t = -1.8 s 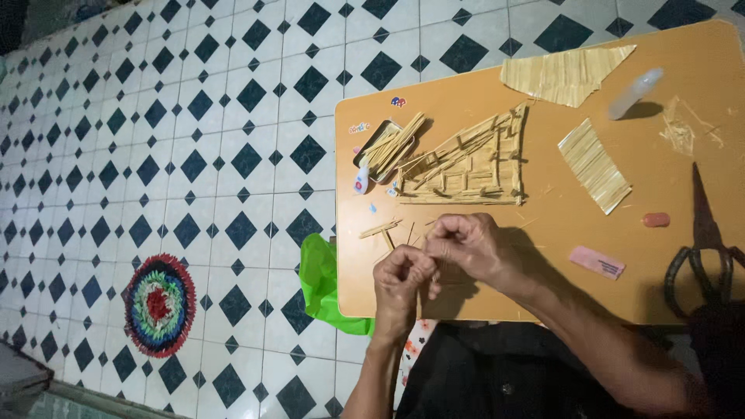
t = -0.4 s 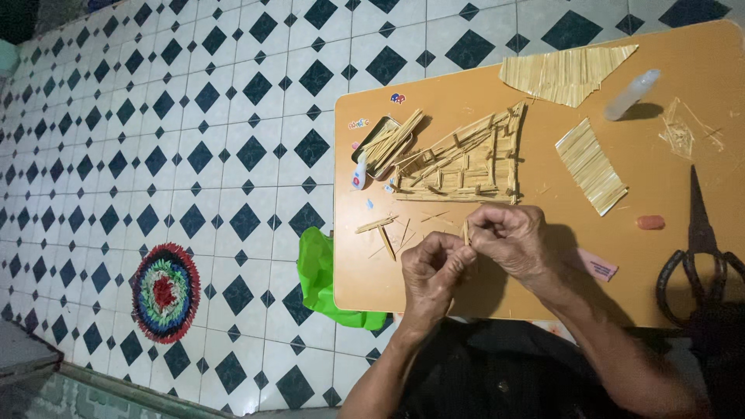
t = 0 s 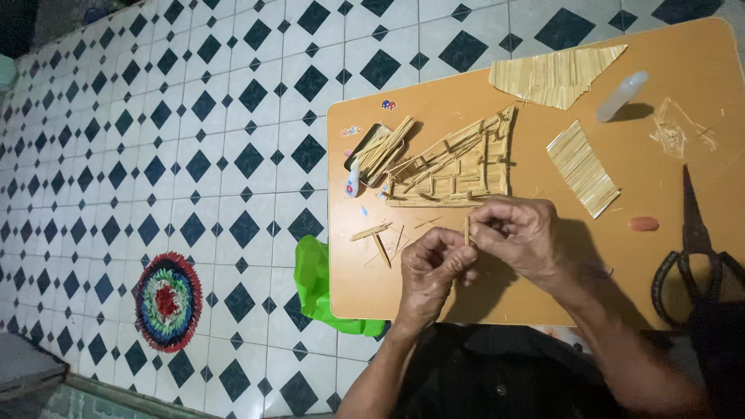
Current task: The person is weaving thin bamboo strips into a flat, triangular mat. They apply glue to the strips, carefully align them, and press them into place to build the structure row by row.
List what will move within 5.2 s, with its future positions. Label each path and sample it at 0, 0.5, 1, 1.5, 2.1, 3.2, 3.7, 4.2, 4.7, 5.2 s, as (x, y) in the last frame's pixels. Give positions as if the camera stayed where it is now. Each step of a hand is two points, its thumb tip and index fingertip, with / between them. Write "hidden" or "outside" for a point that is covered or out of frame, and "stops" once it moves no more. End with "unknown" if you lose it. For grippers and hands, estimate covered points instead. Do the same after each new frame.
short thin bamboo strip: (467, 230) (474, 233) (481, 262) (523, 246) (533, 113) (525, 94) (527, 92) (517, 105) (518, 102) (512, 101)
left hand: (473, 248)/(468, 248) (484, 253)/(478, 251) (482, 277)/(479, 277) (506, 254)/(514, 251) (486, 85)/(485, 95) (496, 116)/(507, 106) (489, 109)/(503, 108) (489, 113)/(500, 110) (499, 121)/(509, 107) (503, 118)/(510, 102)
right hand: (470, 228)/(470, 230) (473, 234)/(474, 234) (478, 251)/(481, 260) (523, 219)/(523, 228) (547, 117)/(537, 113) (536, 93)/(528, 86) (535, 91)/(530, 83) (525, 102)/(522, 98) stops

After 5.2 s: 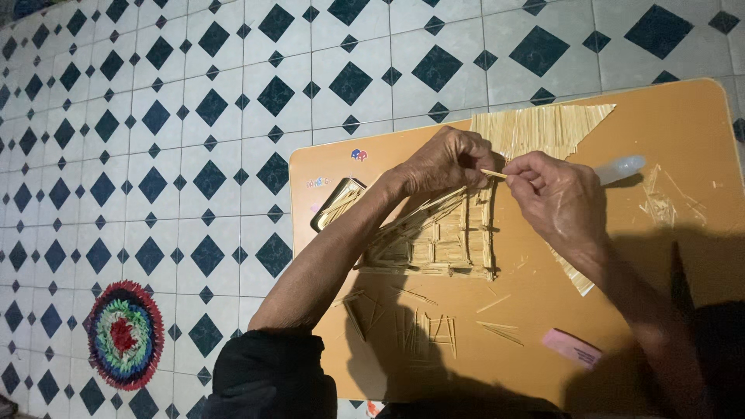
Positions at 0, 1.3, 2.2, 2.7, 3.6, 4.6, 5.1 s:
short thin bamboo strip: (499, 176) (496, 176) (500, 177) (504, 199) (494, 198) stops
left hand: (490, 191)/(497, 176) (473, 173)/(484, 189) (465, 149)/(489, 160) (459, 271)/(464, 254) (516, 281)/(487, 234) (492, 272)/(479, 206) (492, 270)/(484, 207)
right hand: (515, 177)/(510, 173) (513, 181)/(511, 185) (500, 184)/(508, 186) (504, 199)/(506, 199) (499, 196)/(501, 195) (496, 201)/(496, 195) (489, 196)/(494, 194)

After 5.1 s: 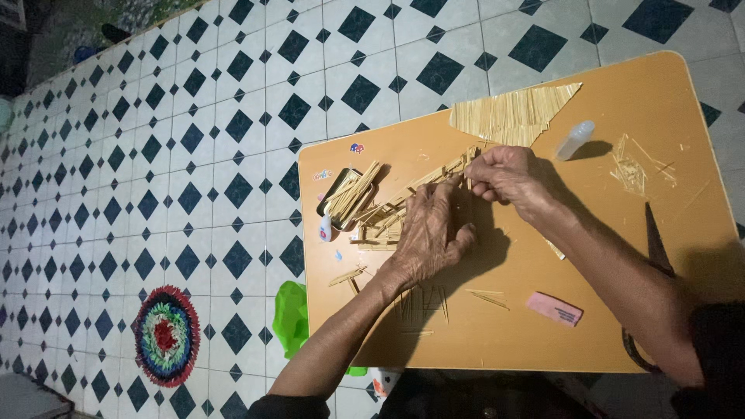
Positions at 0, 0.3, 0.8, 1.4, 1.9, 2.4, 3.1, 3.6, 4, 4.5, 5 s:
short thin bamboo strip: (469, 173) (471, 175) (469, 180) (426, 242) (423, 277) (426, 294) (434, 296) (427, 316) (431, 326) (422, 314) (429, 318)
left hand: (469, 232)/(459, 177) (466, 234)/(459, 181) (460, 222)/(457, 194) (433, 265)/(436, 267) (428, 299)/(426, 310) (431, 315)/(426, 328) (435, 327)/(436, 340) (422, 325)/(424, 321) (426, 328)/(426, 337) (421, 323)/(423, 335) (427, 325)/(427, 336)
right hand: (468, 171)/(474, 170) (469, 169)/(474, 171) (474, 169)/(480, 175) (431, 255)/(434, 245) (428, 283)/(433, 283) (431, 295)/(438, 294) (440, 300)/(453, 307) (446, 310)/(450, 327) (444, 321)/(452, 334) (438, 321)/(449, 329) (445, 322)/(451, 330)

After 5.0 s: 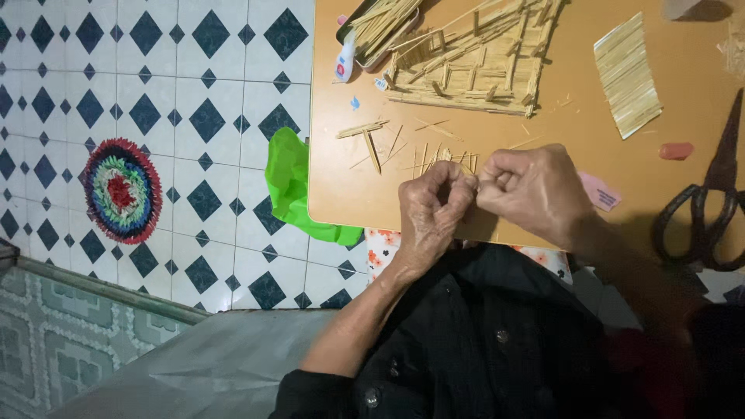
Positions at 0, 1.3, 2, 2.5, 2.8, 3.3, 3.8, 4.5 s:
short thin bamboo strip: (471, 175) (477, 198) (482, 184) (479, 173) (484, 176) (473, 181) (475, 179) (458, 200)
left hand: (472, 179)/(468, 192) (468, 186)/(472, 199) (475, 172)/(477, 184) (475, 170)/(478, 179) (490, 178)/(487, 187) (465, 170)/(467, 176) (465, 173)/(464, 174) (453, 190)/(453, 191)
right hand: (486, 184)/(491, 193) (476, 204)/(482, 211) (486, 179)/(487, 192) (494, 181)/(491, 185) (495, 184)/(492, 195) (494, 173)/(495, 179) (487, 194)/(487, 188) (527, 169)/(520, 165)

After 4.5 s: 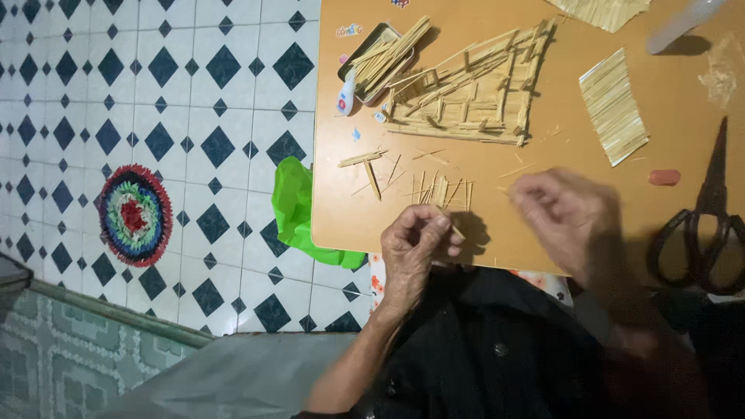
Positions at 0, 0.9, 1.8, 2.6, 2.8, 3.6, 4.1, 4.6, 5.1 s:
short thin bamboo strip: (452, 227) (447, 197) (507, 212) (510, 214) (506, 214) (506, 213) (512, 220) (509, 218) hidden
left hand: (447, 218)/(447, 219) (457, 207)/(449, 201) (512, 231)/(503, 232) (509, 230)/(503, 234) (507, 228)/(504, 232) (505, 225)/(504, 230) (512, 234)/(509, 241) (513, 231)/(511, 236) (502, 214)/(504, 220)
right hand: (517, 197)/(510, 194) (505, 159)/(501, 160) (506, 224)/(514, 228) (506, 217)/(517, 232) (503, 209)/(512, 225) (501, 211)/(511, 226) (518, 216)/(521, 224) (508, 213)/(518, 223) (516, 220)/(527, 237)

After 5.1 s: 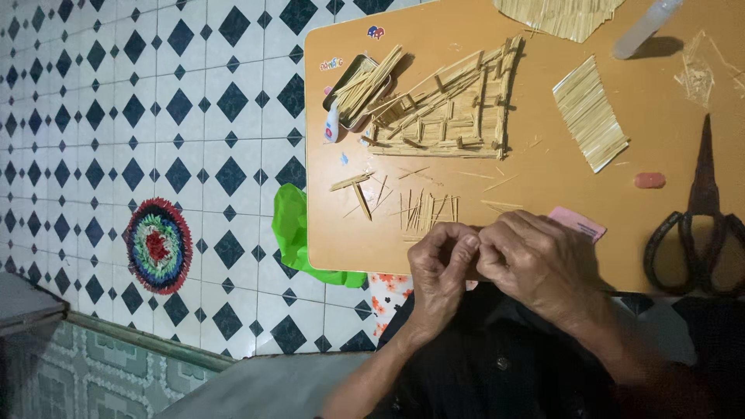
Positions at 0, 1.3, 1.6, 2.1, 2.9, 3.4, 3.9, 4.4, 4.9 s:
short thin bamboo strip: hidden (441, 230) (420, 231) (429, 224) (472, 213) (501, 207) (505, 175) (488, 151) hidden
left hand: (476, 232)/(479, 238) (409, 221)/(412, 226) (390, 223)/(394, 228) (401, 215)/(405, 220) (462, 205)/(462, 206) (497, 195)/(490, 196) (516, 182)/(504, 181) (490, 159)/(484, 163) (455, 167)/(450, 172)
right hand: (490, 238)/(500, 255) (509, 182)/(505, 188) (462, 178)/(463, 179) (474, 177)/(468, 176) (478, 218)/(477, 221) (512, 214)/(512, 218) (513, 203)/(517, 205) (526, 140)/(520, 155) (530, 62)/(500, 45)

